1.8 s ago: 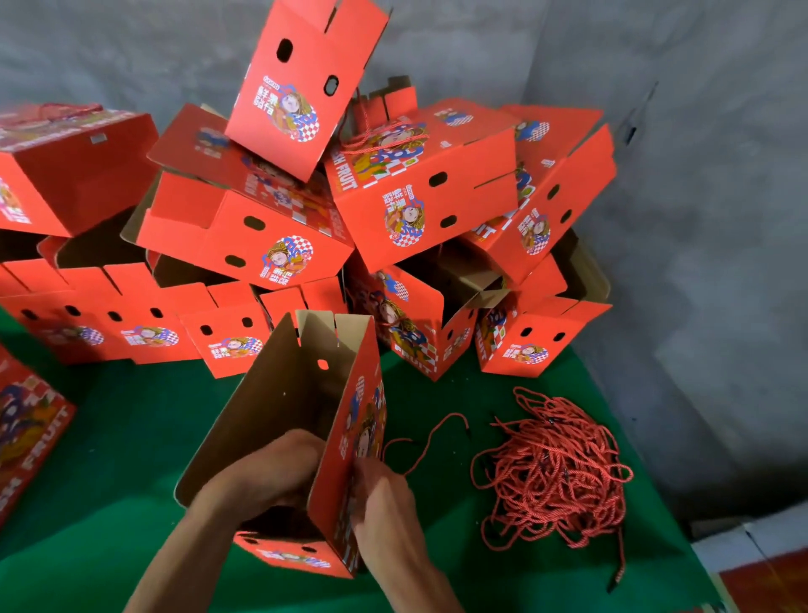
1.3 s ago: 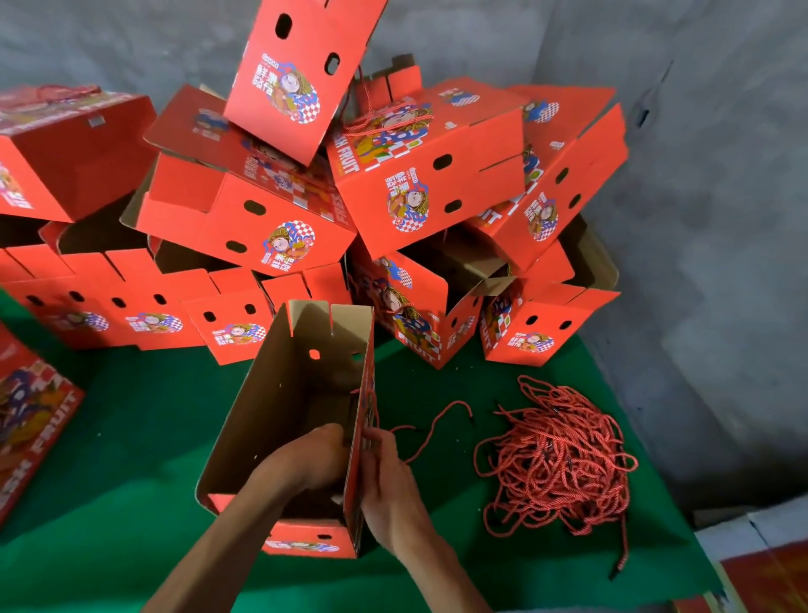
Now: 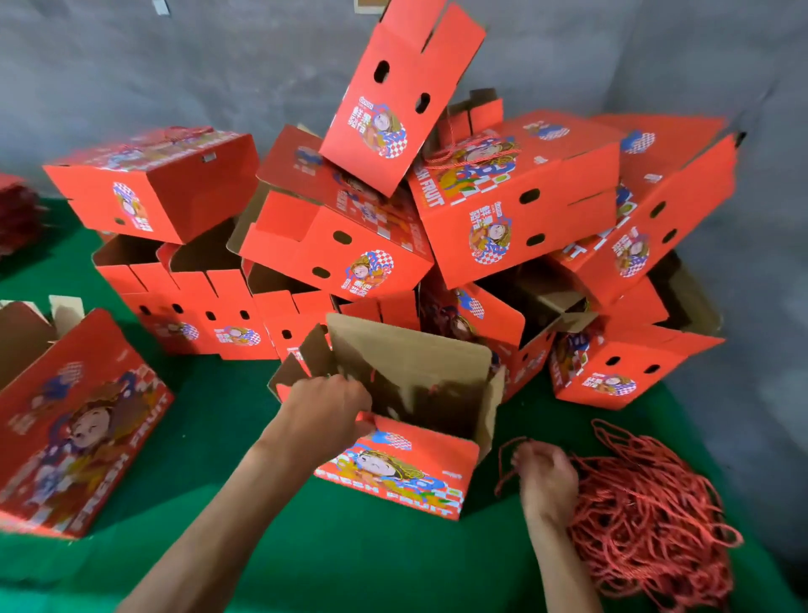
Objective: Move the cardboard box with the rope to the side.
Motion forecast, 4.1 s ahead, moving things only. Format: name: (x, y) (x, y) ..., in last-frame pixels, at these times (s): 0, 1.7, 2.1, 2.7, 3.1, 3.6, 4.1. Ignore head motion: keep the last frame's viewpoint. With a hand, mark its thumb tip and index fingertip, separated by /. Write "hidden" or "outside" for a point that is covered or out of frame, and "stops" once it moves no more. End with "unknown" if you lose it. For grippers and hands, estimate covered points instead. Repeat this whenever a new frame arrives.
red cardboard fruit box: (391, 417) hidden (384, 455) (382, 454) (395, 449) (397, 459) (394, 458)
red rope handle: (505, 461) (495, 456) (480, 500) (465, 495) (464, 468) (460, 475) (459, 467)
right hand: (517, 450)/(521, 452) (449, 448)/(452, 457) (521, 454)/(525, 480) (473, 466)/(478, 456) (445, 510)/(445, 503) (446, 512)/(444, 518) (441, 503)/(441, 513)

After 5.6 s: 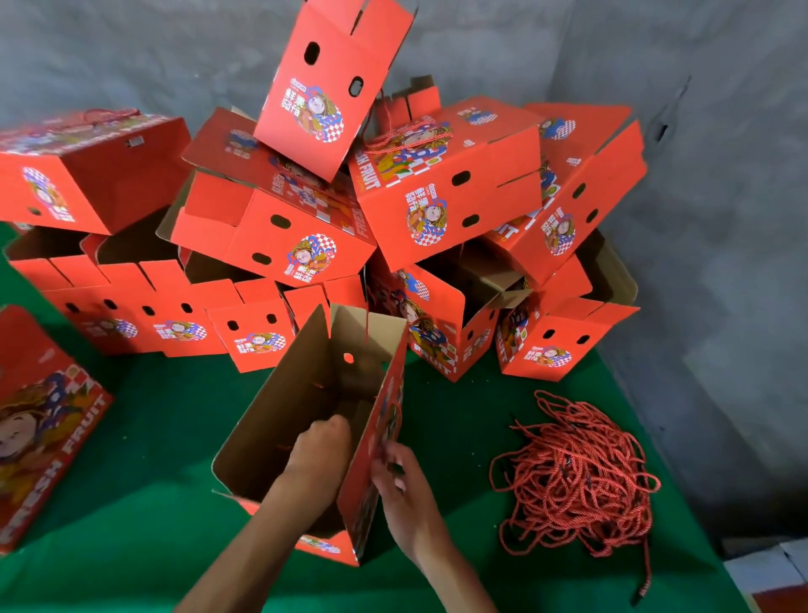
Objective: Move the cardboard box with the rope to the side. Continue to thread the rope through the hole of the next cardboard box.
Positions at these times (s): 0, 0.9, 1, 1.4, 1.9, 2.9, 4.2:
red cardboard fruit box: (326, 430) (156, 438) (147, 433) (124, 403) (108, 370) (132, 378) (132, 378)
red cardboard fruit box: (38, 423) (38, 423) (38, 423) (38, 423) outside outside (323, 454)
red rope handle: (393, 430) (203, 391) stops
left hand: (351, 443)/(345, 437) (47, 472)/(41, 411) (41, 462)/(37, 403) (22, 390)/(31, 371) outside outside (401, 389)/(402, 398)
right hand: (370, 460)/(371, 449) (159, 561)/(197, 445) (146, 547)/(188, 433) (107, 451)/(153, 380) (131, 401)/(152, 368) (77, 294)/(121, 269) (397, 423)/(381, 434)

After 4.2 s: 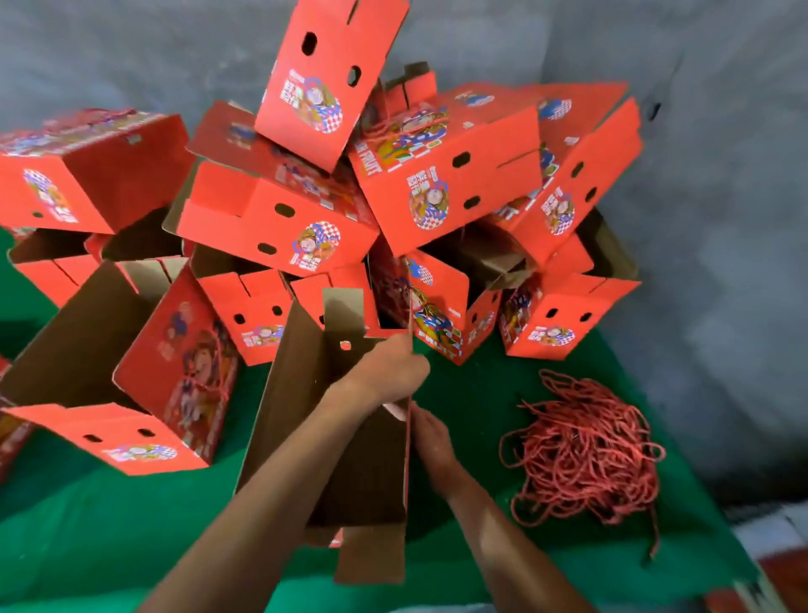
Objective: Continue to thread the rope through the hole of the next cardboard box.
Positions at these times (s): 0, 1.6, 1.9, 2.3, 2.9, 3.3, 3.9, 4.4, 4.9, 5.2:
red cardboard fruit box: (338, 436) (327, 441) (324, 443) (336, 439) (346, 437) (357, 432) (353, 427) (348, 429) stops
red rope handle: hidden (495, 419) (491, 421) (489, 429) (501, 435) (459, 396) (443, 457) (441, 458) (423, 438) (433, 430)
left hand: (412, 368)/(413, 377) (355, 395)/(364, 406) (338, 389)/(357, 384) (369, 356)/(405, 394) (409, 391)/(404, 390) (409, 343)/(429, 381) (424, 438)/(417, 446) (400, 443)/(396, 440) (363, 433)/(372, 434) (362, 427)/(377, 433)
right hand: (407, 405)/(393, 417) (413, 393)/(413, 390) (418, 398)/(408, 402) (421, 395)/(417, 402) (427, 401)/(425, 383) (454, 387)/(450, 400) (432, 523)/(457, 530) (427, 533)/(439, 543) (413, 471)/(411, 475) (415, 463)/(412, 469)

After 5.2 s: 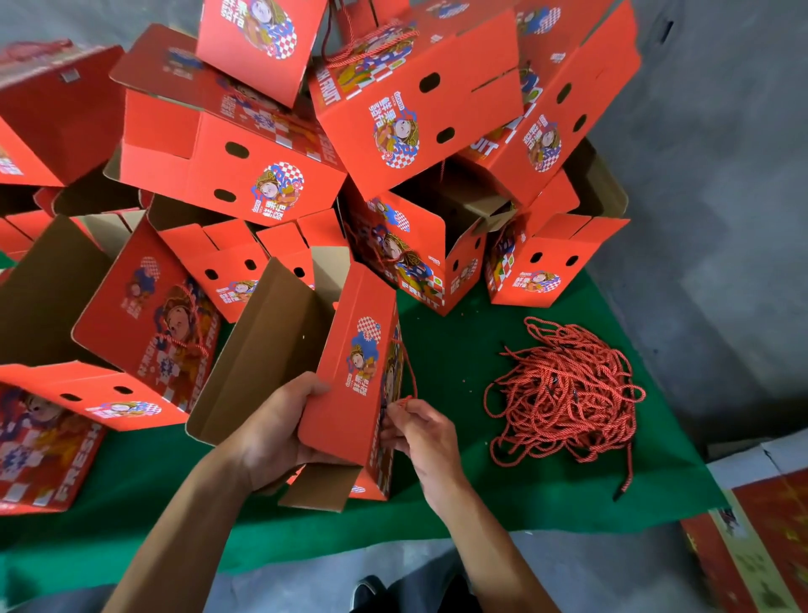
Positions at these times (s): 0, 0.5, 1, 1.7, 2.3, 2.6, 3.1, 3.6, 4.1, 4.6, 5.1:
red cardboard fruit box: (316, 379) (324, 382) (323, 378) (329, 380) (433, 382) (448, 393) (397, 369) (351, 406) (345, 417) (292, 418) (290, 417)
red rope handle: hidden hidden hidden (494, 395) (508, 378) (516, 368) (529, 351) (501, 377) (444, 430) (443, 397) (482, 416)
left hand: (330, 377)/(348, 382) (387, 414)/(387, 419) (373, 414)/(372, 410) (255, 349)/(279, 325) (377, 318)/(378, 304) (397, 281)/(399, 273) (395, 291)/(397, 272) (410, 338)/(397, 322) (393, 375)/(398, 353) (364, 381)/(369, 346) (351, 386)/(355, 358)
right hand: (390, 410)/(387, 416) (388, 411)/(394, 417) (466, 405)/(481, 393) (432, 404)/(434, 410) (507, 399)/(502, 383) (542, 366)/(545, 365) (503, 359)/(501, 355) (441, 367)/(443, 365) (459, 429)/(463, 431) (429, 394)/(445, 397) (398, 398)/(401, 401)

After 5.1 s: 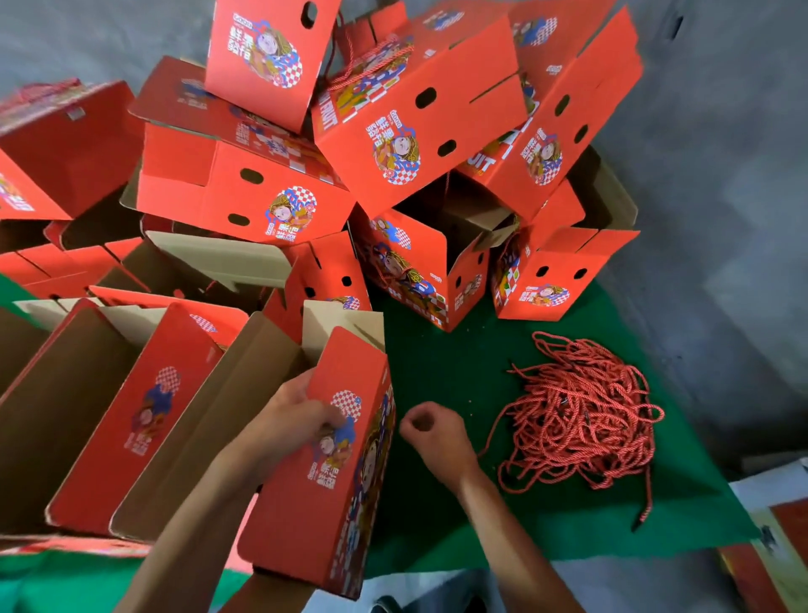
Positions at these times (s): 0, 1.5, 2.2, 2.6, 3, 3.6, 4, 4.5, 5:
red cardboard fruit box: (278, 455) (261, 458) (262, 457) (264, 459) (291, 444) (297, 436) (344, 421) (338, 415) (333, 415)
red rope handle: (486, 442) (434, 396) (406, 457) (402, 454) (387, 428) (393, 411) (397, 372) (392, 364) (411, 398)
left hand: (344, 416)/(349, 387) (383, 369)/(385, 380) (339, 444)/(336, 446) (323, 424)/(337, 445) (324, 404)/(341, 425) (349, 394)/(362, 414) (397, 446)/(411, 435) (403, 417)/(397, 405) (350, 383)/(333, 405)
right hand: (398, 423)/(402, 426) (426, 414)/(424, 441) (445, 479)/(450, 481) (425, 491)/(430, 505) (384, 475)/(388, 472) (389, 459)/(388, 466) (410, 459)/(411, 457) (414, 439)/(406, 424) (372, 520)/(408, 422)

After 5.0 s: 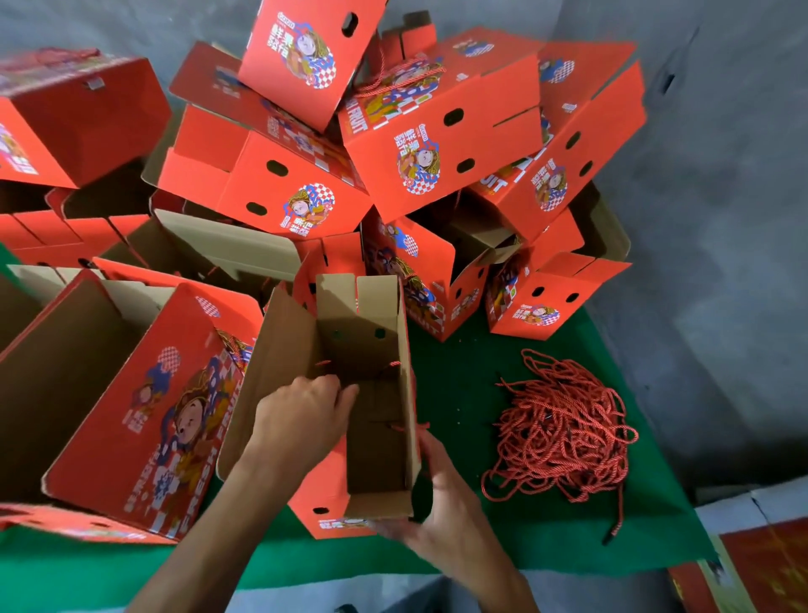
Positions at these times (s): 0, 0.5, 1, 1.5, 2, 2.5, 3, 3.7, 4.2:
red cardboard fruit box: (343, 407) (366, 362) (368, 362) (392, 373) (460, 302) (431, 26) outside outside outside
left hand: (356, 378)/(336, 400) (425, 408)/(404, 410) (288, 363)/(294, 328) (336, 407)/(342, 368) (453, 350)/(441, 274) (389, 111)/outside outside outside outside
right hand: (369, 514)/(408, 422) (399, 473)/(397, 450) (358, 515)/(363, 471) (384, 470)/(407, 433) (499, 391)/(523, 332) (458, 201)/(489, 140) (198, 33)/outside (195, 10)/outside outside

